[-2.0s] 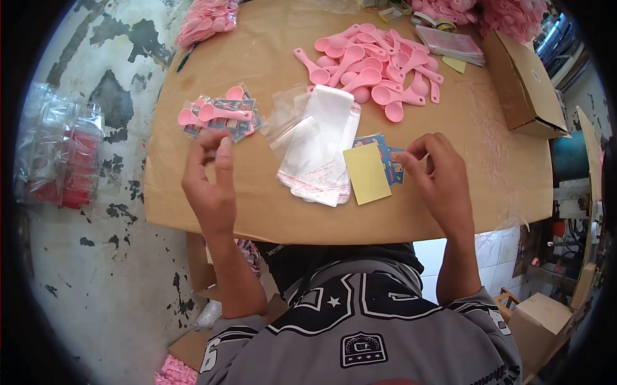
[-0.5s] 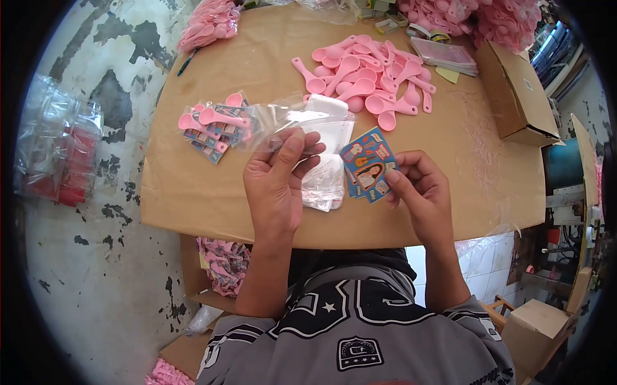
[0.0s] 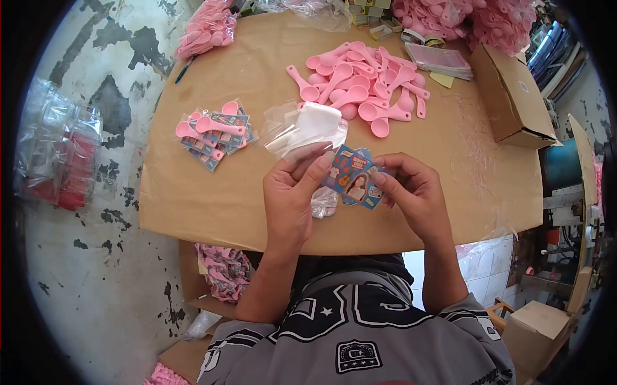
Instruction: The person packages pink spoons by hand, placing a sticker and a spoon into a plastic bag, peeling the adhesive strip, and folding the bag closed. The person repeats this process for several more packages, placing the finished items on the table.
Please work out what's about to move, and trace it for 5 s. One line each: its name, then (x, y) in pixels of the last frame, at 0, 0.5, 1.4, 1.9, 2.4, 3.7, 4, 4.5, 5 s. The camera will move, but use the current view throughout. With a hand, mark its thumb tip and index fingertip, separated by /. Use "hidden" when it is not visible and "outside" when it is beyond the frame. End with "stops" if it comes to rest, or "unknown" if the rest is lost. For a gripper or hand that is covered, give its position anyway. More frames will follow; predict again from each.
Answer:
blue sticker sheet with yellow back: (354, 177) (333, 162) (311, 176) (271, 176) (250, 165) (297, 165) (331, 178) (350, 198) (350, 209)
clear plastic bag: (313, 159) (339, 168) (318, 179) (276, 177) (255, 166) (307, 178) (338, 196) (351, 186) (351, 197)
pink plastic spoon: (383, 113) (383, 113) (383, 113) (382, 114) (391, 132) (289, 162) (325, 172) (356, 168) hidden
left hand: (326, 159)/(325, 143) (339, 169)/(337, 150) (306, 154)/(315, 126) (242, 150)/(259, 130) (211, 155)/(229, 125) (266, 140)/(296, 121) (308, 140)/(346, 131) (353, 179)/(355, 152) (356, 198)/(348, 143)
right hand: (377, 179)/(375, 167) (364, 169)/(361, 159) (345, 192)/(360, 174) (403, 134)/(398, 120) (407, 145)/(412, 137) (378, 188)/(368, 179) (358, 193)/(339, 181) (362, 188)/(373, 151) (371, 156)/(371, 137)

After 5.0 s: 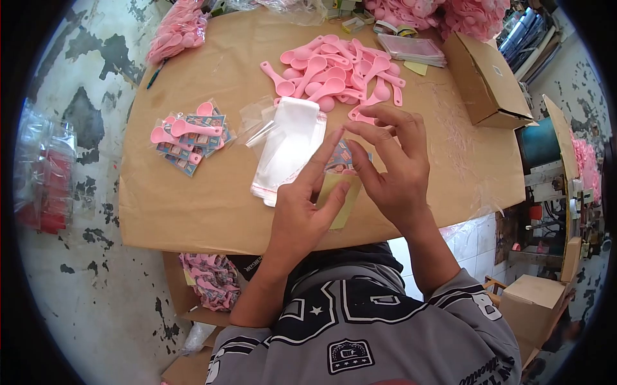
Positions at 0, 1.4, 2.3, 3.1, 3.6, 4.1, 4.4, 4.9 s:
blue sticker sheet with yellow back: (338, 200) (339, 187) (348, 200) (197, 126) (203, 116) stops
clear plastic bag: (338, 188) (338, 182) (348, 200) (193, 126) (199, 116) stops
pink plastic spoon: hidden (341, 161) (347, 193) (186, 126) (198, 115) stops
blue sticker sheet with yellow back: (337, 164) (337, 164) (337, 164) (337, 164) (343, 163) (344, 150) (319, 159) (323, 161)
clear plastic bag: hidden hidden hidden (294, 152) (286, 154) (262, 147) (281, 164) (310, 165)
left hand: (344, 187)/(331, 134) (339, 170)/(338, 151) (316, 185)/(319, 175) (199, 148)/(192, 140) (260, 149)/(258, 149) (260, 153)/(263, 143) (279, 156)/(280, 145) (312, 159)/(312, 147)
right hand: (357, 144)/(356, 125) (362, 165)/(356, 159) (369, 179)/(367, 174) (375, 162)/(382, 153) (355, 174)/(373, 164) (362, 157)/(356, 158) (338, 166)/(332, 167) (350, 166)/(349, 155)

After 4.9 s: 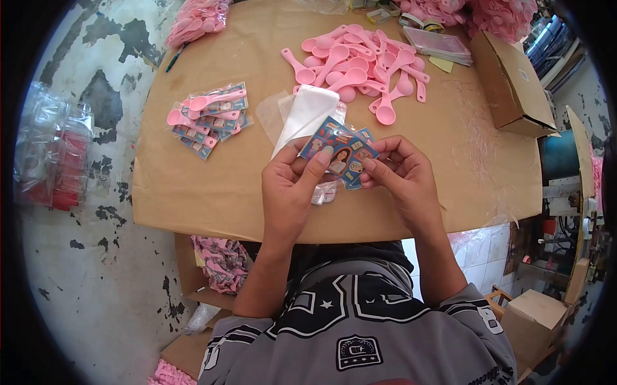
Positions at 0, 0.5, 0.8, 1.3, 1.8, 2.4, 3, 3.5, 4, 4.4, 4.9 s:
blue sticker sheet with yellow back: (338, 153) (326, 144) (308, 163) (305, 167) (275, 166) (264, 167) (269, 156) (253, 157) (264, 158) (303, 160) (296, 162)
clear plastic bag: (325, 157) (335, 150) (321, 169) (317, 174) (277, 167) (266, 169) (273, 160) (253, 160) (272, 161) (309, 167) (305, 174)
pink plastic spoon: (386, 104) (386, 104) (386, 104) (386, 104) (386, 104) (395, 96) (338, 186) (347, 181) (309, 172) (296, 154) (294, 157)
left hand: (326, 151)/(328, 138) (333, 163)/(330, 133) (294, 147)/(282, 103) (305, 149)/(296, 104) (245, 138)/(262, 122) (228, 143)/(251, 127) (224, 142)/(249, 116) (204, 149)/(230, 116) (220, 148)/(247, 116) (269, 137)/(296, 115) (274, 133)/(302, 113)
right hand: (367, 160)/(367, 148) (355, 157)/(348, 150) (344, 172)/(341, 166) (332, 175)/(346, 172) (393, 142)/(385, 126) (405, 93)/(400, 86) (360, 201)/(346, 182) (383, 191)/(373, 181) (354, 187)/(346, 168) (338, 186)/(350, 152) (374, 175)/(362, 158)

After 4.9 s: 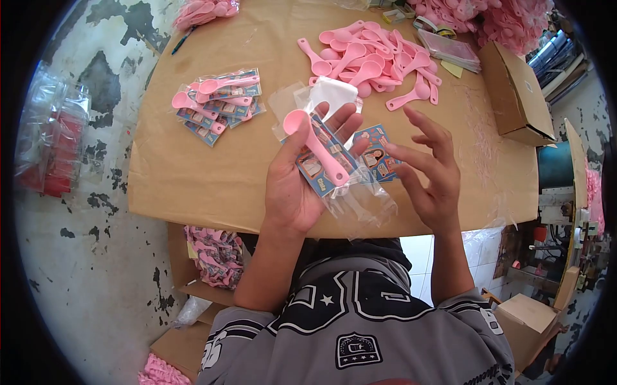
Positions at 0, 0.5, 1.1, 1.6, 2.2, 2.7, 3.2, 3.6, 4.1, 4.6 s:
blue sticker sheet with yellow back: (322, 153) (383, 155) (362, 180) (370, 194) (358, 175) (368, 175) (372, 181) (373, 178) (341, 145) (229, 121)
clear plastic bag: (330, 166) (402, 159) (365, 167) (372, 179) (359, 170) (368, 171) (373, 181) (373, 180) (339, 145) (225, 122)
pink plastic spoon: (316, 147) (395, 152) (356, 212) (360, 181) (364, 149) (373, 149) (374, 182) (372, 211) (294, 163) (221, 120)
left hand: (299, 121)/(327, 103) (325, 129)/(345, 110) (371, 163)/(359, 115) (374, 186)/(370, 127) (364, 159)/(362, 137) (351, 159)/(353, 139) (344, 162)/(348, 156) (353, 154)/(342, 126) (322, 160)/(324, 134) (300, 143)/(281, 143)
right hand: (396, 171)/(388, 153) (399, 166)/(397, 143) (400, 140)/(417, 113) (395, 129)/(397, 117) (438, 150)/(431, 147) (397, 153)/(390, 143) (404, 160)/(400, 159) (397, 159)/(403, 133) (421, 142)/(426, 120) (381, 163)/(403, 155)

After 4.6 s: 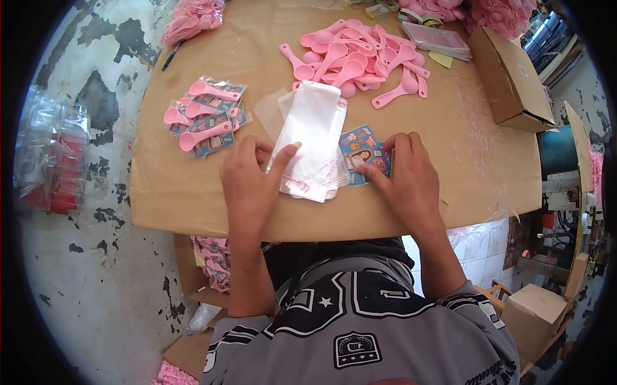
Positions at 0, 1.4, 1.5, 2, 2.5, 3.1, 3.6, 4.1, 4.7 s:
blue sticker sheet with yellow back: (362, 151) (382, 146) (384, 146) (396, 134) (351, 152) (351, 155) (344, 155) (316, 149) (317, 161)
clear plastic bag: (308, 140) (288, 138) (282, 131) (274, 125) (281, 121) (284, 126) (292, 122) (319, 156) (330, 171)
left hand: (284, 149)/(266, 151) (280, 144)/(288, 131) (283, 141)/(291, 128) (294, 144)/(291, 125) (299, 142)/(298, 122) (306, 142)/(302, 124) (319, 146)/(317, 127) (320, 157)/(312, 123) (321, 143)/(324, 111)
right hand: (368, 163)/(391, 153) (390, 152)/(399, 136) (392, 150)/(401, 135) (405, 141)/(407, 130) (366, 162)/(359, 158) (366, 165)/(360, 160) (368, 163)/(367, 153) (345, 162)/(340, 154) (347, 179)/(358, 177)

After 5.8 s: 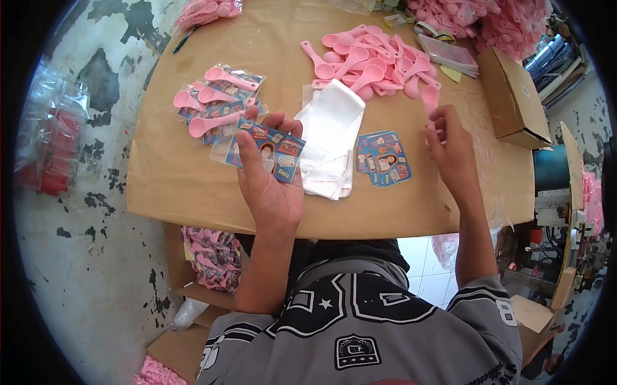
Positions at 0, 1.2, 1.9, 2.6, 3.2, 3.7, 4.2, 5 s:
blue sticker sheet with yellow back: (267, 151) (341, 157) (321, 151) (387, 178) (376, 190) (383, 196) (380, 182) (385, 182)
clear plastic bag: (272, 153) (345, 165) (329, 163) (389, 163) (379, 175) (386, 180) (382, 171) (385, 179)
pink plastic spoon: (431, 106) (333, 152) (312, 146) (393, 151) (384, 164) (384, 160) (385, 156) (387, 156)
left hand: (232, 137)/(255, 110) (312, 126)/(341, 110) (303, 117)/(331, 102) (386, 157)/(384, 128) (383, 169)/(375, 125) (391, 175)/(390, 130) (387, 161)/(381, 141) (369, 158)/(371, 146)
right hand: (425, 130)/(430, 115) (364, 188)/(383, 168) (430, 143)/(427, 110) (398, 167)/(404, 127) (407, 147)/(425, 130) (412, 140)/(415, 128) (490, 131)/(490, 129) (408, 156)/(400, 150)

